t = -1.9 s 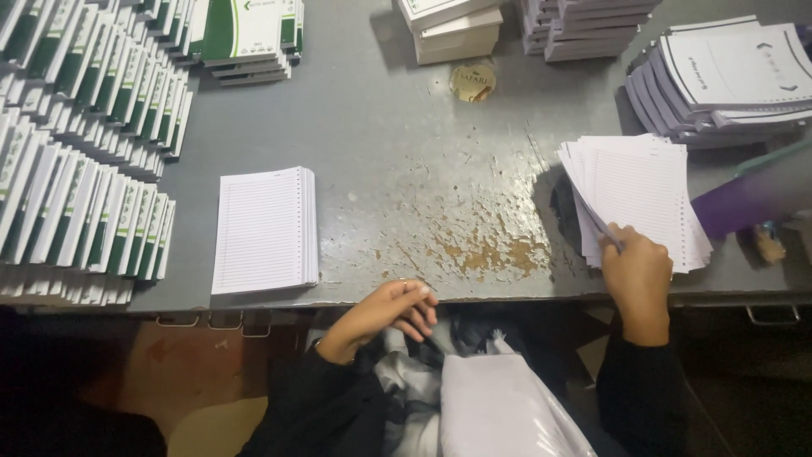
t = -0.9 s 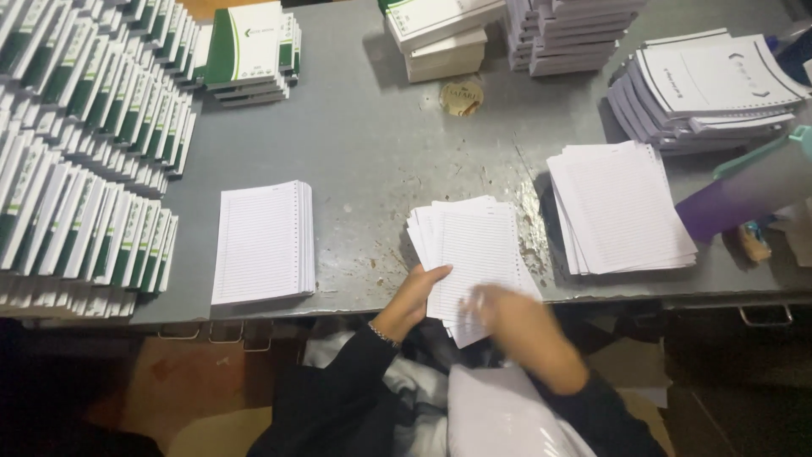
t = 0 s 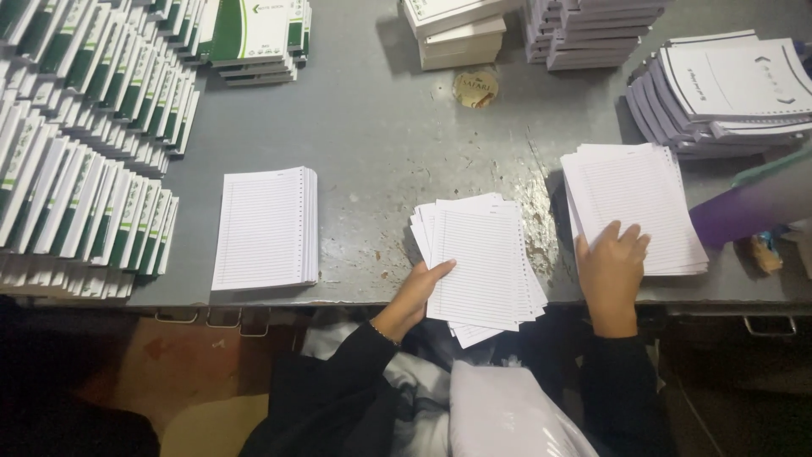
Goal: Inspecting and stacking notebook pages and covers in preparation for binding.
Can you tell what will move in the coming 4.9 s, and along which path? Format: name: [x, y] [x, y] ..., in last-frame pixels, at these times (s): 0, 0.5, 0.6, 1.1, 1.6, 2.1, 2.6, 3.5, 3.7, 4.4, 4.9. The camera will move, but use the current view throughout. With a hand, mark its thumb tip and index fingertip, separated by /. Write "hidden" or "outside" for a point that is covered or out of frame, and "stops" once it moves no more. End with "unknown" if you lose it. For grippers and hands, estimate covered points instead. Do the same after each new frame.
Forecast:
thick bunch of lined punched pages: [478, 265] [480, 267] [479, 266] [482, 263] [469, 262] [452, 226] [462, 234] [427, 234] [439, 241] [430, 258] [431, 264]
left hand: [460, 255]/[455, 257] [453, 262]/[460, 257] [453, 263]/[460, 257] [440, 237]/[456, 253] [457, 264]/[445, 255] [410, 247]/[409, 234] [417, 252]/[413, 236] [373, 210]/[397, 218] [345, 252]/[387, 244] [367, 255]/[367, 242] [399, 269]/[354, 213]
right hand: [585, 236]/[617, 224] [626, 244]/[622, 229] [623, 252]/[616, 245] [460, 309]/[456, 282] [499, 258]/[536, 223] [485, 245]/[486, 236] [484, 246]/[490, 234] [443, 249]/[462, 220] [440, 252]/[460, 233] [476, 274]/[485, 255] [460, 272]/[501, 209]

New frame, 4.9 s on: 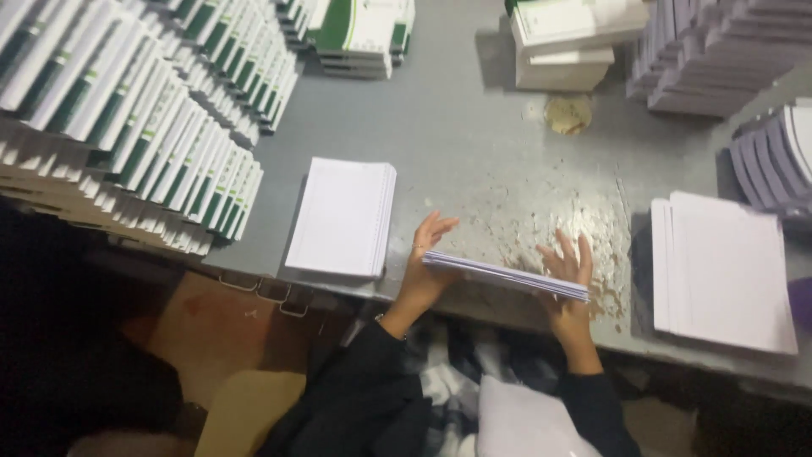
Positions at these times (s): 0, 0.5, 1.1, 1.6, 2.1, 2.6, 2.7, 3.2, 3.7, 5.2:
thick bunch of lined punched pages: [505, 275] [509, 253] [507, 246] [504, 247] [511, 251] [507, 265] [505, 272] [509, 260] [501, 253] [523, 258]
left hand: [474, 274]/[435, 211] [458, 254]/[446, 232] [425, 247]/[428, 240] [421, 257]/[420, 261] [454, 250]/[445, 219] [452, 260]/[447, 233] [450, 259]/[446, 234] [451, 250]/[447, 240] [459, 266]/[443, 258] [486, 268]/[482, 224]
right hand: [534, 290]/[588, 234] [556, 265]/[564, 246] [562, 261]/[561, 246] [556, 262]/[561, 242] [562, 270]/[565, 252] [546, 276]/[554, 247] [542, 279]/[547, 250] [558, 273]/[557, 256] [561, 274]/[566, 264] [548, 288]/[559, 257]

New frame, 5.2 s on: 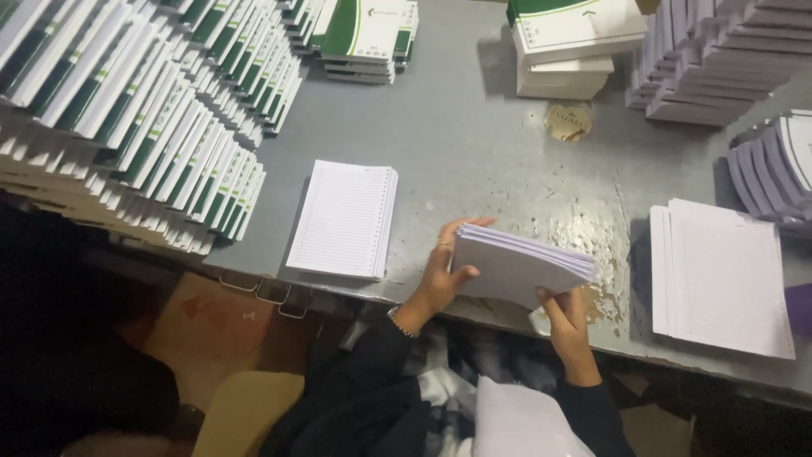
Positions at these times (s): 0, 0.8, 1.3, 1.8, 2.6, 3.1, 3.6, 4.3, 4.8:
thick bunch of lined punched pages: [520, 264] [528, 273] [522, 275] [527, 280] [524, 283] [521, 277] [521, 276] [482, 244] [333, 210]
left hand: [483, 272]/[480, 229] [495, 279]/[493, 262] [495, 281]/[488, 267] [499, 287]/[489, 265] [505, 286]/[483, 267] [503, 287]/[480, 266] [462, 286]/[468, 276] [430, 275]/[419, 253] [301, 234]/[292, 223]
right hand: [545, 295]/[556, 264] [488, 304]/[531, 261] [490, 290]/[522, 240] [631, 333]/[646, 281] [564, 321]/[595, 256] [540, 299]/[588, 256] [543, 302]/[540, 298] [512, 298]/[513, 279] [364, 241]/[371, 234]

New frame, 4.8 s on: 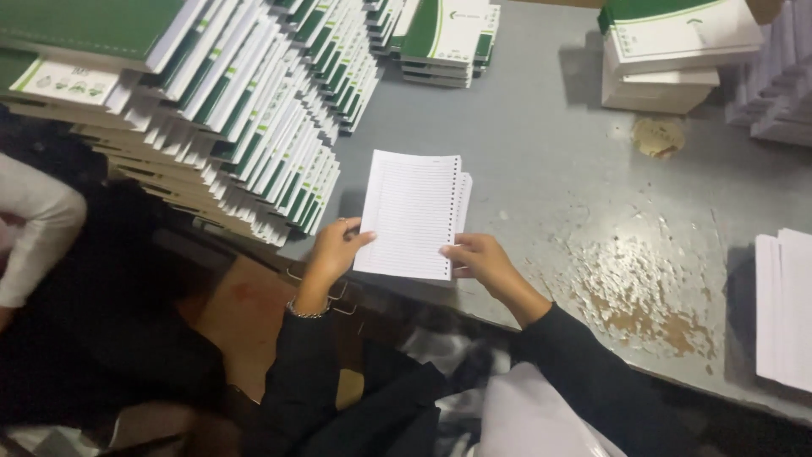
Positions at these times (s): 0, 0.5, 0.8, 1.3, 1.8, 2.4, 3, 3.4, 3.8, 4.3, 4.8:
thin bunch of lined punched pages: [788, 310] [788, 310] [788, 310] [788, 310] [788, 310] [788, 310] [788, 310] [788, 310] [788, 310] [788, 310] [811, 325]
left hand: [377, 236]/[366, 224] [378, 230]/[369, 221] [377, 230]/[368, 220] [377, 229]/[366, 220] [376, 231]/[366, 220] [377, 231]/[365, 221] [362, 191]/[384, 172] [371, 190]/[389, 170] [364, 191]/[388, 172] [344, 199]/[371, 179] [373, 233]/[412, 208]
right hand: [441, 249]/[445, 242] [436, 246]/[446, 241] [433, 247]/[442, 243] [430, 246]/[440, 244] [435, 238]/[448, 249] [434, 240]/[453, 252] [484, 206]/[478, 187] [476, 205]/[464, 176] [472, 209]/[462, 179] [550, 252]/[577, 225] [766, 367]/[801, 353]

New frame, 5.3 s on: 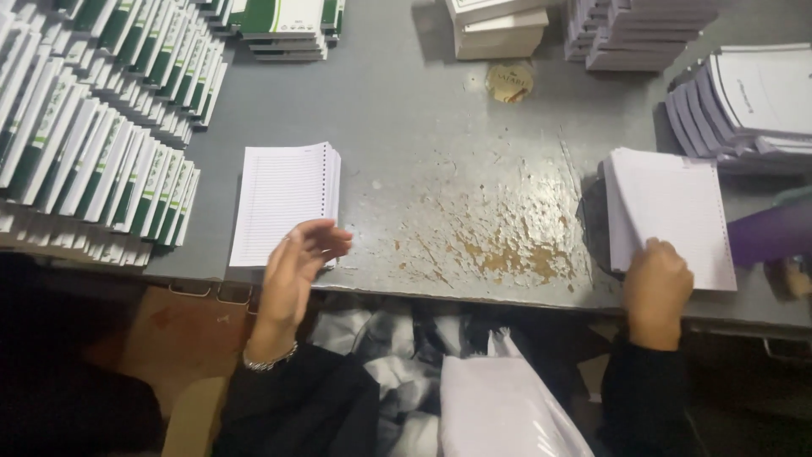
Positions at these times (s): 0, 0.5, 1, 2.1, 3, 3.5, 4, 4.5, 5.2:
thin bunch of lined punched pages: [669, 218] [719, 206] [465, 262] [453, 237] [456, 239] [455, 236] [448, 237] [457, 237] [458, 223]
left hand: [298, 234]/[333, 226] [430, 257]/[465, 260] [448, 272]/[452, 256] [442, 251]/[430, 217] [447, 250]/[438, 231] [444, 244]/[433, 232] [444, 249]/[435, 230] [449, 247]/[437, 235] [406, 241]/[406, 230]
right hand: [643, 254]/[648, 258] [715, 274]/[715, 267] [454, 335]/[453, 298] [499, 248]/[535, 203] [516, 270]/[516, 203] [469, 255]/[506, 208] [456, 256]/[477, 203] [487, 269]/[502, 206] [492, 250]/[490, 229]

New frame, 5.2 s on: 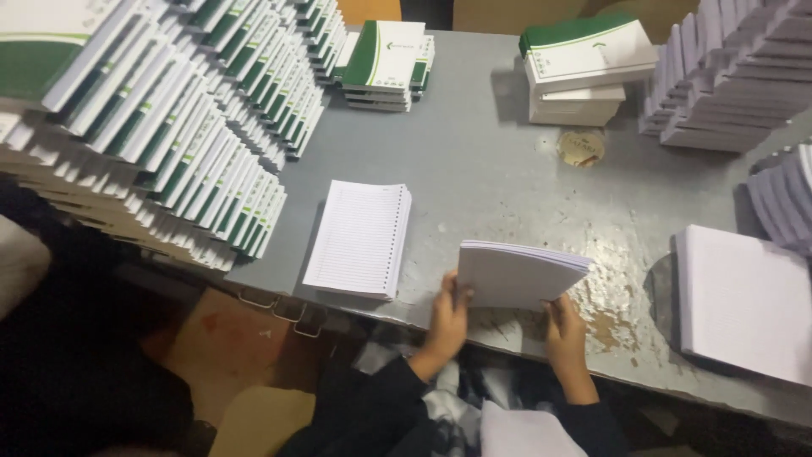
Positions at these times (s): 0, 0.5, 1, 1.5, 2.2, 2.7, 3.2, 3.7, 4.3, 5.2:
thin bunch of lined punched pages: [520, 273] [522, 273] [386, 235] [366, 231] [362, 237] stops
left hand: [469, 283]/[470, 272] [456, 294]/[465, 279] [343, 257]/[337, 238] [325, 249]/[321, 234] [321, 237]/[311, 237] [404, 262]/[417, 252] [705, 226]/[694, 214] [725, 238]/[720, 225] [719, 243]/[719, 229] [771, 245]/[754, 251]
right hand: [550, 305]/[550, 284] [544, 309]/[545, 292] [411, 278]/[423, 258] [383, 262]/[397, 244] [487, 255]/[495, 248] [786, 302]/[811, 310] [790, 289]/[803, 297] [801, 294]/outside [788, 303]/[803, 305] outside

